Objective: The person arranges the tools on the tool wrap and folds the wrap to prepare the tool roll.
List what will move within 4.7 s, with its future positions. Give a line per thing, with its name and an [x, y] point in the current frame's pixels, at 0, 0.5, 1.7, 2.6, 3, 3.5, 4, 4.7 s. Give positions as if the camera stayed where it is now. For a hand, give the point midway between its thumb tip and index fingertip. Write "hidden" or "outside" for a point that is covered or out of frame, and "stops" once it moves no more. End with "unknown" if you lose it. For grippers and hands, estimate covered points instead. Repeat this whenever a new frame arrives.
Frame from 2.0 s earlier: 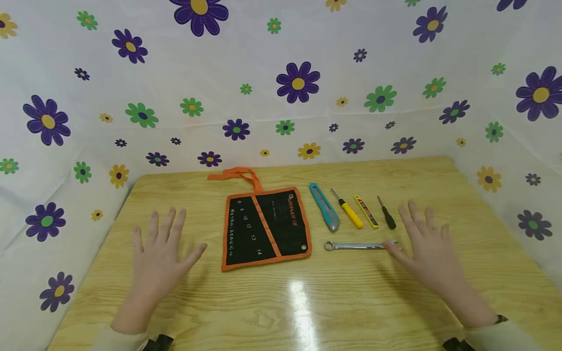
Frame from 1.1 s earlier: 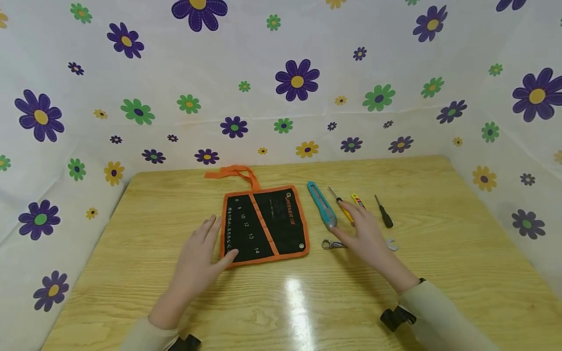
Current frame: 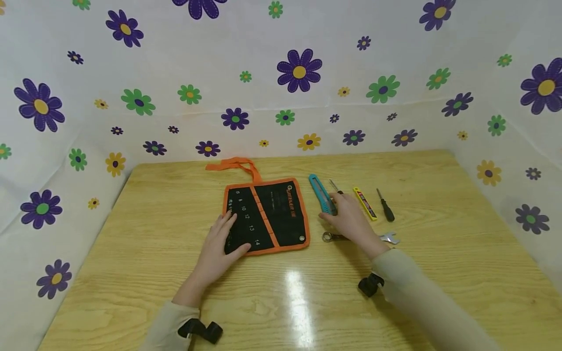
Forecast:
teal utility knife: [322, 197] [322, 195] [319, 192] [302, 222] [303, 223] [305, 226] [304, 228] [303, 231]
right hand: [324, 203] [324, 203] [327, 195] [316, 218] [317, 218] [321, 219] [321, 221] [319, 224]

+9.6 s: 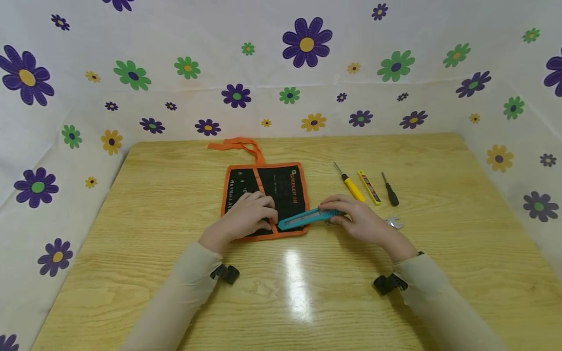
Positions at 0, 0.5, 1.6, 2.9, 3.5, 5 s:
teal utility knife: [309, 216] [305, 219] [298, 223] [279, 227] stops
silver combination wrench: [393, 222] [393, 222] [393, 222] [393, 222] [393, 222] [358, 213]
left hand: [276, 226] [275, 223] [265, 214] unknown
right hand: [325, 212] [318, 215] [314, 222] [282, 225] [362, 218] [382, 214]

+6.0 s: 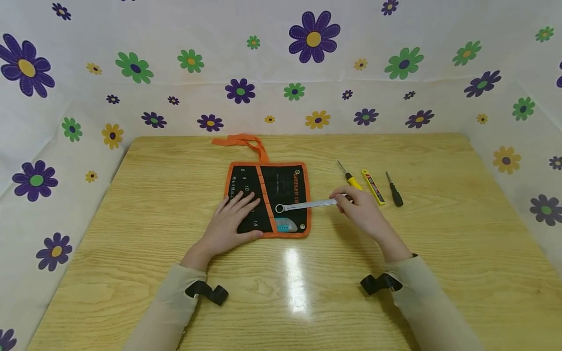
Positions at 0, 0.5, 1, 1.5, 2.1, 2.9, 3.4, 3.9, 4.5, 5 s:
silver combination wrench: [312, 204] [291, 208] [290, 208] [284, 207] stops
yellow-handled screwdriver: [352, 180] [352, 180] [352, 180] [352, 180] [352, 180] [352, 182] [334, 179] [304, 192] [295, 194] [282, 196]
right hand: [331, 196] [316, 204] [317, 205] [298, 206] [303, 203] [353, 187] [340, 183] [312, 192] [300, 195] [287, 196]

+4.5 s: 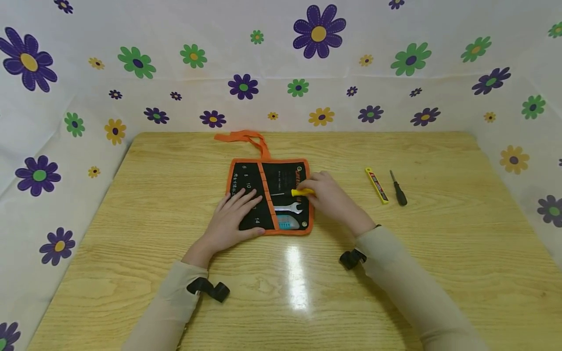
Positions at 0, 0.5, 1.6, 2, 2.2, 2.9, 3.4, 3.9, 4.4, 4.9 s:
yellow-handled screwdriver: [298, 192] [285, 194] [275, 195] [281, 193] [281, 194] [278, 193] stops
right hand: [303, 193] [290, 194] [279, 194] [290, 192] [295, 192] [290, 192] [284, 192] [281, 192] [329, 183] [375, 183]

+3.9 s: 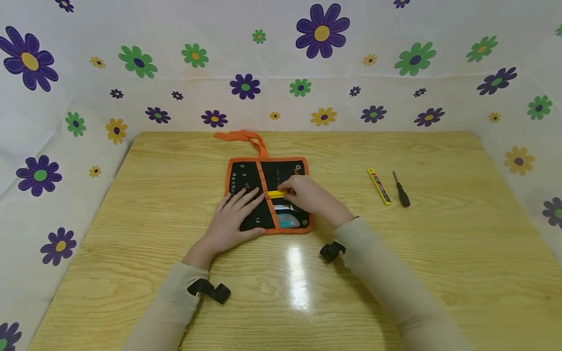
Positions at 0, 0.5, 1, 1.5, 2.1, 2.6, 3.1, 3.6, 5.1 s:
yellow blade case: [379, 186] [379, 186] [378, 182] [374, 183] [332, 177] [290, 180] [281, 183] [277, 183] [277, 184]
right hand: [283, 192] [331, 184] [378, 184] [375, 192] [338, 183] [301, 183] [291, 183] [286, 183] [285, 184]

